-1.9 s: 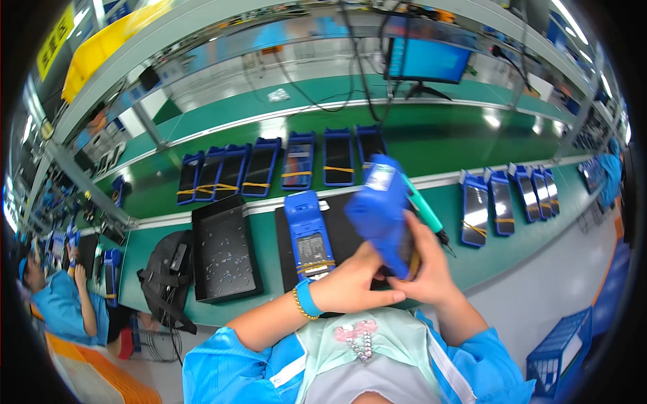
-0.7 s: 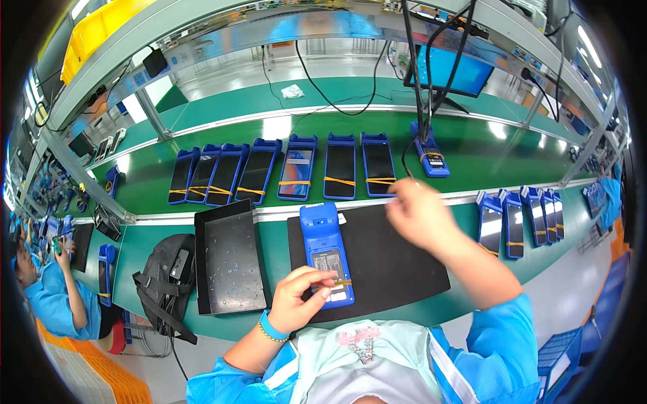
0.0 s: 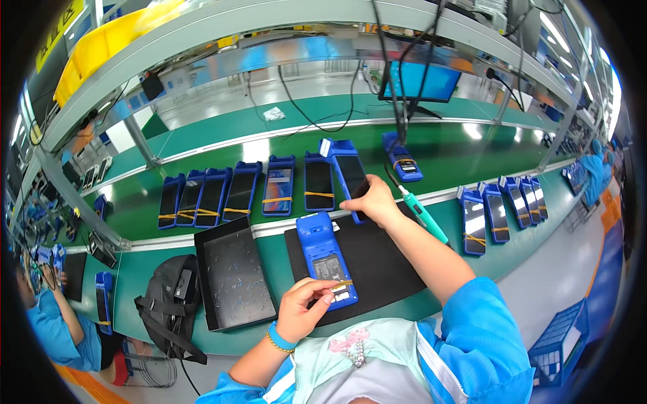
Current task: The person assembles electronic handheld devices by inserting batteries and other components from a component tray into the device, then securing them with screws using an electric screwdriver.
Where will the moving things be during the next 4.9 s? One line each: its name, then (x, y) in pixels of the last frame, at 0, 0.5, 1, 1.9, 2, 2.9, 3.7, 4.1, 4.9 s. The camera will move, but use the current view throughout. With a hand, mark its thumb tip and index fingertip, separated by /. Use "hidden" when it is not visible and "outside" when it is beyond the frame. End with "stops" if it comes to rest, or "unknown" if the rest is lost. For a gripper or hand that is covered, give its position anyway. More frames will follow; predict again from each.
blue handheld terminal with rubber band: (350, 177) (484, 222) (506, 207) (503, 204) (504, 201) (509, 206) stops
blue handheld terminal with rubber band: (318, 183) (318, 183) (318, 183) (292, 175) (290, 175) (418, 239) (436, 208) (453, 217) (455, 221)
left hand: (329, 299)/(335, 285) (298, 284)/(299, 269) (280, 284)/(277, 270) (303, 199)/(279, 191) (299, 201)/(277, 188) (415, 303)/(396, 241) (391, 329)/(380, 271) (339, 310)/(320, 263) (328, 312)/(314, 290)
right hand: (343, 206)/(365, 181) (470, 274)/(481, 230) (504, 221)/(505, 213) (507, 210)/(511, 206) (511, 212)/(514, 208) (418, 293)/(429, 241) (451, 203)/(443, 198) (468, 214)/(462, 207) (351, 303)/(349, 278)

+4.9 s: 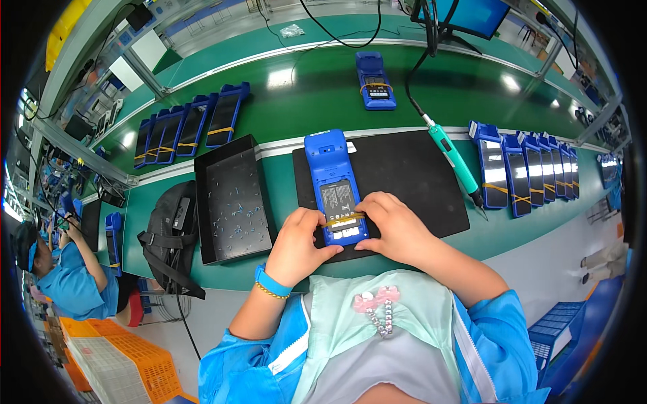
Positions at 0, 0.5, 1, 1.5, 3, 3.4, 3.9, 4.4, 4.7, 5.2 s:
blue handheld terminal with open back: (335, 188) (334, 187) (337, 184) (337, 184) (215, 202) (217, 207) (202, 199) (197, 180) (209, 184) (216, 183)
flat black battery: (338, 200) (338, 200) (338, 200) (338, 200) (223, 227) (216, 232) (335, 195) (337, 203) stops
yellow rubber band: (343, 219) (342, 232) (349, 237) (356, 249) hidden hidden hidden hidden (261, 252) (265, 249)
left hand: (336, 249)/(323, 221) (334, 253)/(323, 239) (339, 245)/(333, 234) (350, 247)/(348, 252) (193, 199)/(225, 174) (193, 198)/(230, 185) (182, 198)/(210, 182) (203, 187)/(193, 169) (210, 188)/(201, 169) (224, 189)/(204, 169)
right hand: (362, 242)/(363, 212) (357, 247)/(363, 233) (358, 242)/(378, 237) (356, 270)/(364, 269) (253, 241)/(244, 213) (244, 254)/(221, 212) (345, 216)/(346, 201) (218, 249)/(225, 230) (228, 242)/(233, 230) (232, 212)/(243, 212)

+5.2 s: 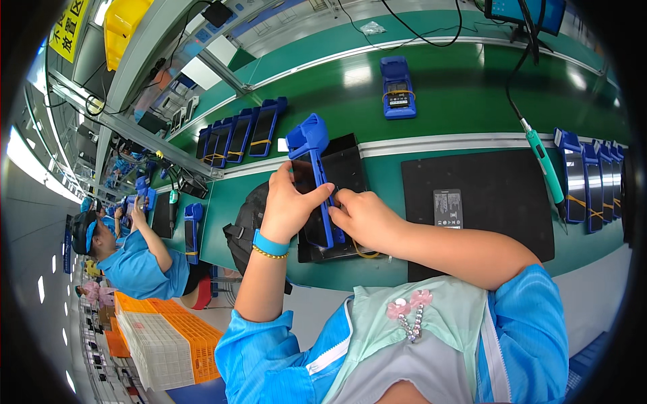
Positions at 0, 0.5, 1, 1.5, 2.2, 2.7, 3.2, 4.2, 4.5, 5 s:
blue handheld terminal with open back: (315, 182) (312, 183) (311, 177) (318, 177) (323, 175) (324, 174) (326, 172) (325, 180) stops
yellow rubber band: (366, 251) (377, 250) (371, 232) hidden hidden hidden hidden (368, 223) hidden hidden
left hand: (325, 188)/(302, 167) (321, 189)/(288, 162) (323, 180)/(286, 155) (333, 184)/(284, 155) (342, 186)/(287, 152) (342, 184)/(288, 150) (346, 183)/(290, 148) (321, 193)/(326, 158) (324, 198)/(326, 159) (328, 193)/(320, 159)
right hand: (334, 212)/(344, 212) (346, 211)/(340, 179) (354, 204)/(348, 170) (343, 215)/(341, 208) (348, 211)/(347, 206) (348, 210)/(348, 206) (352, 209)/(354, 206) (340, 227)/(341, 225) (340, 229)/(338, 228) (354, 224)/(354, 220)

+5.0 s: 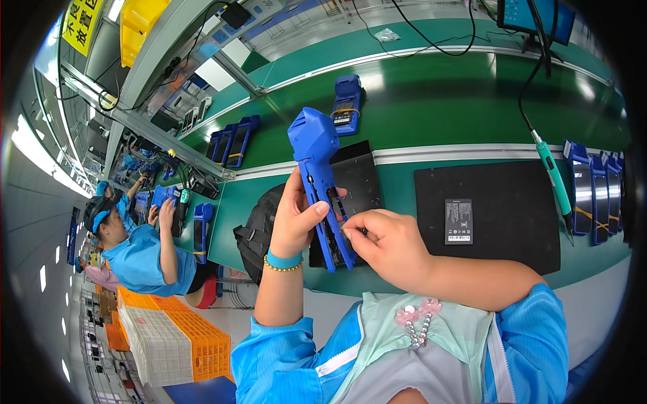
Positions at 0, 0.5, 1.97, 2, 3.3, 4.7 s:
blue handheld terminal with open back: (320, 189) (320, 188) (332, 190) (331, 190) (322, 208) (323, 200)
left hand: (325, 202)/(320, 166) (321, 200)/(322, 169) (344, 212)/(306, 159) (345, 210)/(305, 159) (303, 232)/(335, 180) (306, 214)/(336, 179)
right hand: (350, 234)/(350, 230) (348, 240)/(345, 232) (356, 237)/(355, 235) (358, 235)/(356, 233) (368, 238)/(357, 237) (369, 229)/(365, 222)

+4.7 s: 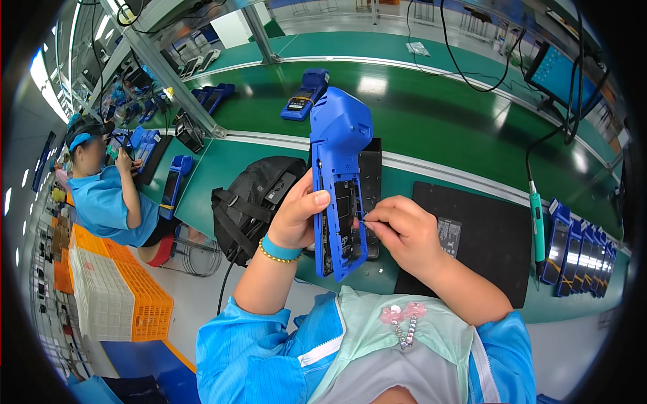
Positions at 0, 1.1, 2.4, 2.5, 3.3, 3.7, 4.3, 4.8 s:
blue handheld terminal with open back: (339, 184) (346, 185) (350, 190) (351, 190) (346, 196) (319, 183) (313, 187) (421, 210)
left hand: (324, 194)/(352, 167) (348, 218)/(343, 160) (358, 230)/(347, 161) (358, 230)/(348, 161) (340, 236)/(348, 176) (318, 209)/(325, 163) (288, 200)/(325, 161) (426, 234)/(404, 172)
right hand: (370, 226)/(370, 217) (367, 223)/(367, 223) (368, 228)/(367, 225) (368, 228)/(368, 222) (369, 232)/(371, 228) (364, 219)/(366, 213) (441, 240)/(445, 224) (418, 284)/(419, 251)

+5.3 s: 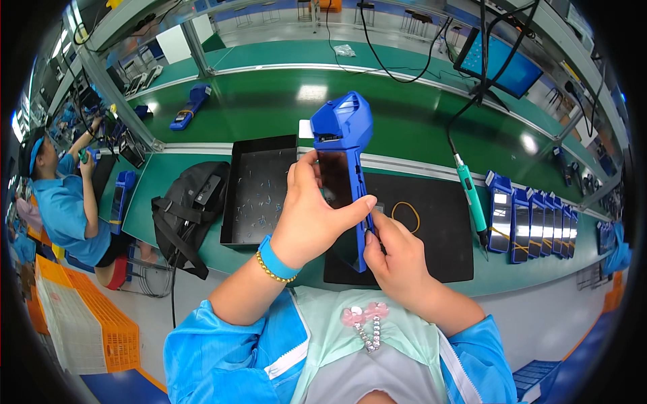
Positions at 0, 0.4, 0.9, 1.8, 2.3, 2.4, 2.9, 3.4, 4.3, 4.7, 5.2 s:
blue handheld terminal with open back: (346, 180) (345, 179) (342, 179) (258, 178) (243, 178) (234, 178) (219, 183) (329, 200) (337, 123) (352, 120) (350, 122)
flat black battery: (377, 210) (377, 210) (377, 210) (377, 210) (377, 210) (377, 210) (377, 210) (389, 217) (385, 204) (404, 126) (355, 122)
yellow rubber band: (405, 217) (405, 217) (405, 217) (405, 217) (405, 217) (405, 217) hidden hidden hidden (391, 141) (405, 119)
left hand: (365, 200)/(320, 152) (370, 203)/(310, 152) (365, 202)/(310, 152) (264, 196)/(252, 158) (247, 187)/(238, 160) (235, 183)/(236, 163) (184, 179)/(229, 157) (295, 181)/(344, 182) (324, 103)/(346, 117) (342, 103)/(357, 112) (337, 109)/(343, 113)
right hand: (367, 239)/(367, 210) (369, 235)/(370, 206) (369, 233)/(368, 207) (283, 226)/(278, 224) (270, 212)/(267, 209) (278, 208)/(271, 202) (353, 194)/(351, 180) (386, 241)/(394, 200) (396, 216)/(376, 191) (406, 144)/(402, 116) (365, 133)/(353, 115)

